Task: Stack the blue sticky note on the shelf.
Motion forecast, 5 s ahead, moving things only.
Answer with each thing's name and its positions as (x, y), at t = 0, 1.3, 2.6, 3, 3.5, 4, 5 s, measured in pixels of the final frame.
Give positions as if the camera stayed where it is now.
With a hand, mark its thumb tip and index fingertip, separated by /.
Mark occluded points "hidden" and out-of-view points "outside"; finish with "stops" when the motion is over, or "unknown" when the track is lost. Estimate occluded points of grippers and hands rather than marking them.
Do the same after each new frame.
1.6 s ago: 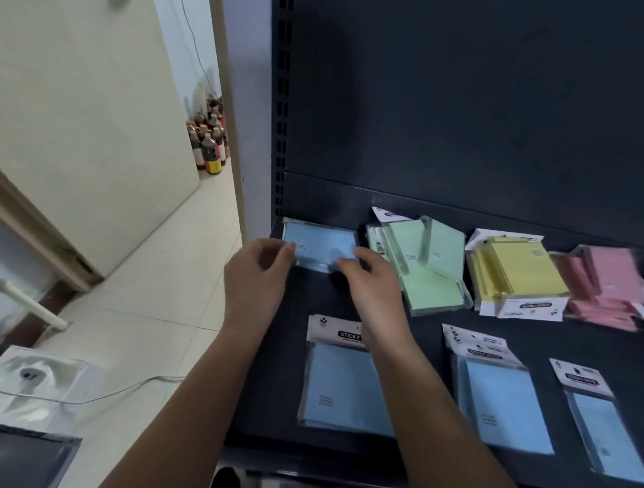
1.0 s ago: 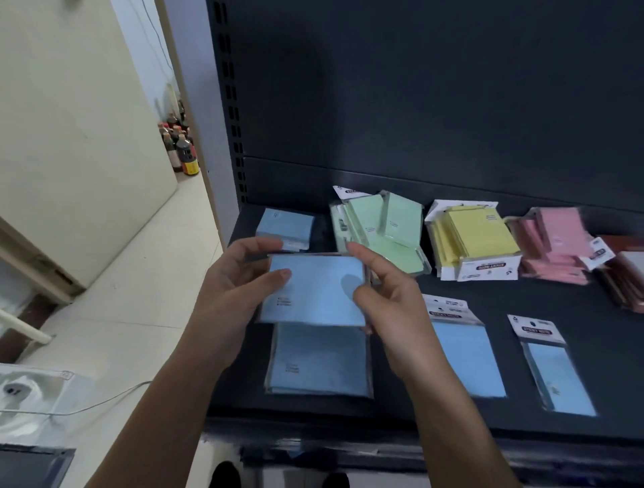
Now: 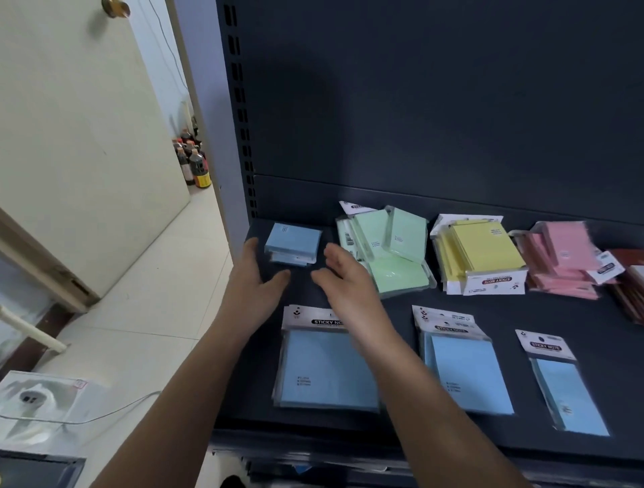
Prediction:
small blue sticky note pack: (294, 240) (543, 332) hidden (575, 388) (575, 388) (575, 388) hidden
small blue sticky note pack: hidden (297, 250) (297, 250) (297, 250) (280, 260) (404, 264) (599, 404)
left hand: (288, 268)/(267, 238) (530, 331)/(514, 291) (526, 343)/(522, 303) (300, 281)/(285, 249) (280, 254)/(274, 262) (411, 265)/(410, 215) (526, 345)/(502, 313)
right hand: (314, 273)/(307, 252) (561, 307)/(572, 306) (545, 319)/(536, 303) (308, 272)/(309, 248) (299, 261)/(305, 249) (420, 239)/(424, 231) (535, 335)/(529, 311)

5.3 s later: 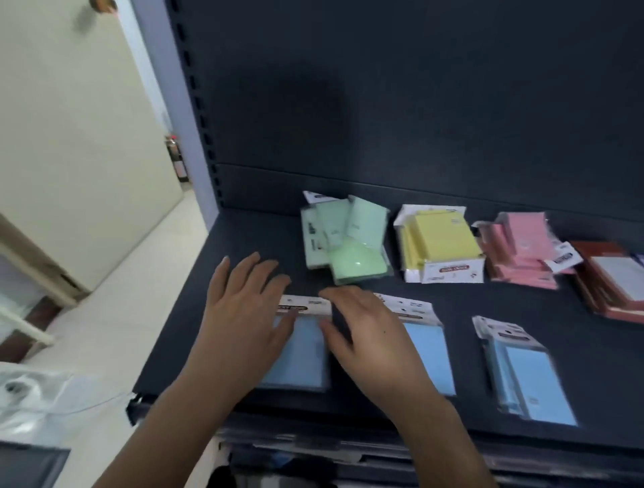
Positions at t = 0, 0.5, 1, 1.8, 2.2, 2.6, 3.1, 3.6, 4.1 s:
stack of wide blue sticky note packs: (299, 347) (275, 341) (242, 296) (269, 207) (274, 209) (275, 201) (275, 167) stops
stack of square blue sticky note packs: (428, 347) (428, 347) (428, 347) (428, 347) (428, 347) (428, 347) (428, 347) (428, 347) (402, 336)
left hand: (290, 313)/(279, 297) (260, 339)/(246, 305) (227, 306)/(211, 266) (258, 217)/(229, 177) (263, 230)/(239, 187) (256, 220)/(234, 178) (248, 223)/(222, 191) (395, 274)/(407, 253) (411, 342)/(399, 293)
right hand: (319, 313)/(314, 284) (293, 334)/(304, 303) (269, 306)/(260, 281) (291, 215)/(298, 187) (297, 220)/(303, 197) (293, 221)/(310, 189) (281, 236)/(314, 209) (417, 272)/(412, 248) (421, 341)/(423, 320)

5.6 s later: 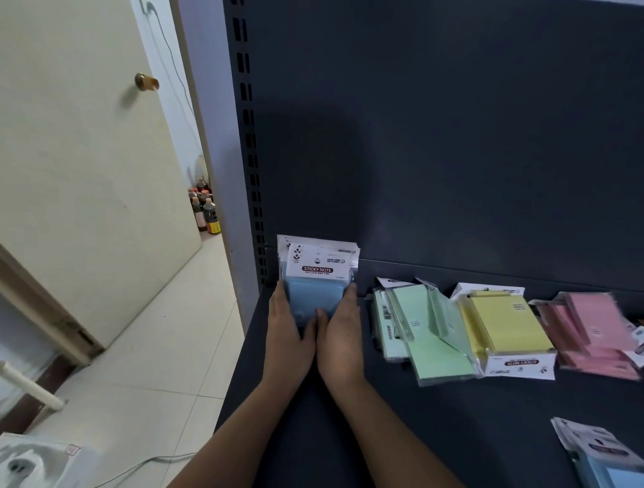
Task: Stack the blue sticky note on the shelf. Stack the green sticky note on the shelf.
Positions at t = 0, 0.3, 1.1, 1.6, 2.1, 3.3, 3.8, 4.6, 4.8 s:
stack of square blue sticky note packs: (316, 287) (317, 286) (323, 276) stops
stack of small blue sticky note packs: (607, 458) (607, 458) (607, 458) (596, 483) (572, 469) (319, 307) (315, 311) stops
left hand: (318, 313)/(284, 275) (314, 310)/(282, 275) (387, 334)/(396, 308) outside/(621, 468) (577, 472)/(587, 442) (298, 321)/(291, 303) (300, 330)/(287, 301) (439, 351)/(437, 324) (445, 347)/(441, 320)
right hand: (318, 307)/(348, 281) (320, 308)/(356, 281) (392, 327)/(403, 283) (635, 484)/outside (608, 479)/(614, 459) (321, 328)/(334, 301) (324, 336)/(342, 307) (460, 368)/(471, 345) (447, 351)/(458, 315)

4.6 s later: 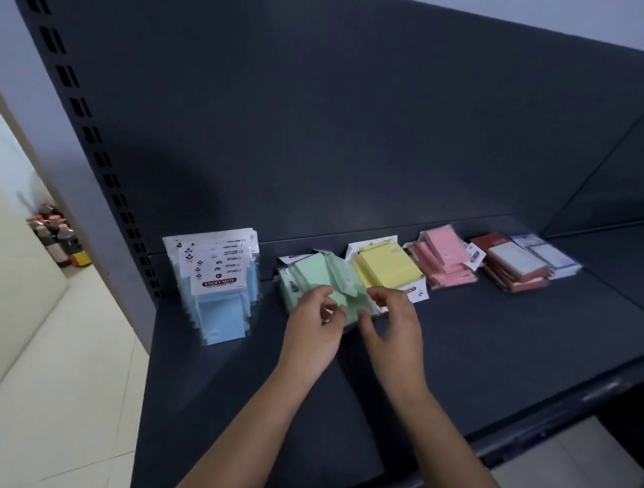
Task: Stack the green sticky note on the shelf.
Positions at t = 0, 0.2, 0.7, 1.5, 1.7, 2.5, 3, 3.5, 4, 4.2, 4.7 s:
small green sticky note pack: (342, 275) (341, 273) (366, 280) (263, 412) (264, 416) (282, 432) (282, 432) (282, 432) hidden hidden hidden
small green sticky note pack: hidden hidden hidden (329, 276) (329, 276) (334, 288) (283, 374) (258, 420) (252, 413) stops
wide green sticky note pack: (355, 308) (355, 308) (355, 308) (355, 308) (355, 308) (355, 308) (355, 308) (355, 308) (355, 308) (345, 308) (345, 316)
left hand: (342, 303)/(336, 281) (346, 298)/(339, 277) (360, 273)/(355, 263) (233, 411)/(238, 382) (234, 401)/(217, 375) (328, 288)/(325, 282) (269, 363)/(266, 341) (243, 404)/(243, 375) (299, 348)/(287, 327) (343, 315)/(322, 289) (320, 285)/(317, 288)
right hand: (361, 311)/(364, 290) (349, 302)/(351, 269) (382, 302)/(360, 275) (270, 410)/(261, 386) (261, 410)/(258, 377) (349, 294)/(341, 289) (288, 366)/(291, 343) (263, 398)/(251, 376) (316, 320)/(315, 303) (343, 311)/(342, 287) (347, 308)/(342, 288)

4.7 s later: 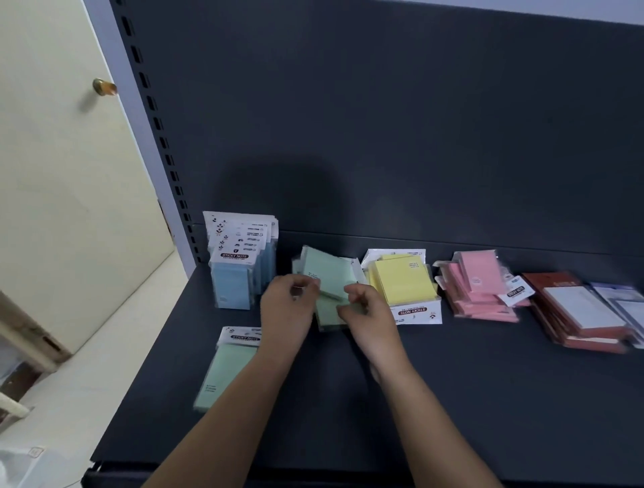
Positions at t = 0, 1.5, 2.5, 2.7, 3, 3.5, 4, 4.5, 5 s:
square green sticky note pack: (327, 274) (333, 389) (319, 386) stops
wide green sticky note pack: (332, 312) (405, 363) (414, 356) (428, 357) (457, 371) (445, 399) (458, 395) stops
wide green sticky note pack: (313, 283) (313, 283) (313, 283) (313, 283) (313, 283) (313, 283) (313, 283) (326, 271) (339, 329)
left hand: (316, 277)/(314, 280) (322, 372)/(326, 355) (388, 364)/(400, 347) (411, 354)/(417, 337) (411, 345)/(406, 343) (413, 363)/(416, 335) (332, 309)/(315, 283) (326, 298)/(328, 283) (310, 300)/(306, 289)
right hand: (339, 306)/(339, 286) (340, 370)/(335, 342) (375, 383)/(400, 364) (414, 368)/(410, 331) (449, 363)/(449, 346) (457, 380)/(460, 357) (375, 343)/(363, 330) (344, 296)/(334, 279) (356, 311)/(355, 304)

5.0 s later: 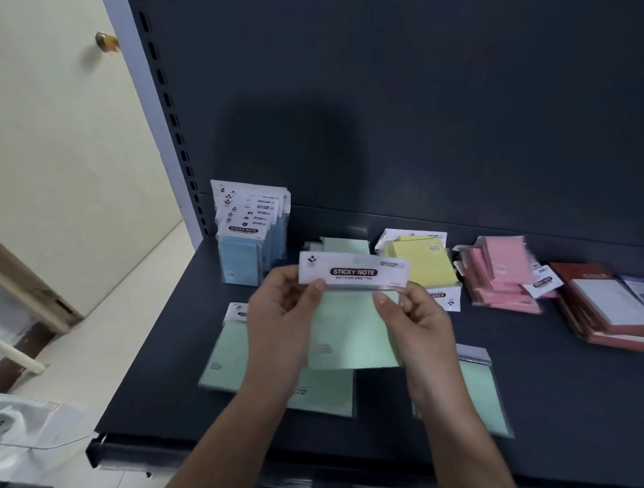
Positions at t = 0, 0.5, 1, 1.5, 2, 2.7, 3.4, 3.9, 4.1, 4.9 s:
wide green sticky note pack: (353, 314) (466, 378) (464, 386) stops
square green sticky note pack: (346, 247) (346, 247) (346, 247) (344, 255) (338, 302) (332, 377) (338, 364) (338, 364) (338, 364) hidden
square green sticky note pack: hidden hidden hidden hidden (335, 263) (335, 263) (333, 262) (316, 269) (332, 289) (337, 364)
left hand: (323, 281)/(320, 270) (433, 373)/(440, 350) (409, 341)/(409, 315) (346, 285)/(332, 253) (314, 302)/(314, 282) (319, 373)/(311, 342) (330, 298)/(313, 258) (307, 273)/(299, 259) (318, 295)/(323, 262) (321, 358)/(315, 316)
right hand: (372, 295)/(371, 287) (482, 357)/(492, 350) (449, 338)/(445, 316) (327, 268)/(348, 249) (358, 300)/(365, 294) (345, 354)/(347, 325) (344, 289)/(346, 261) (341, 288)/(342, 280) (348, 288)/(348, 279) (364, 339)/(362, 322)

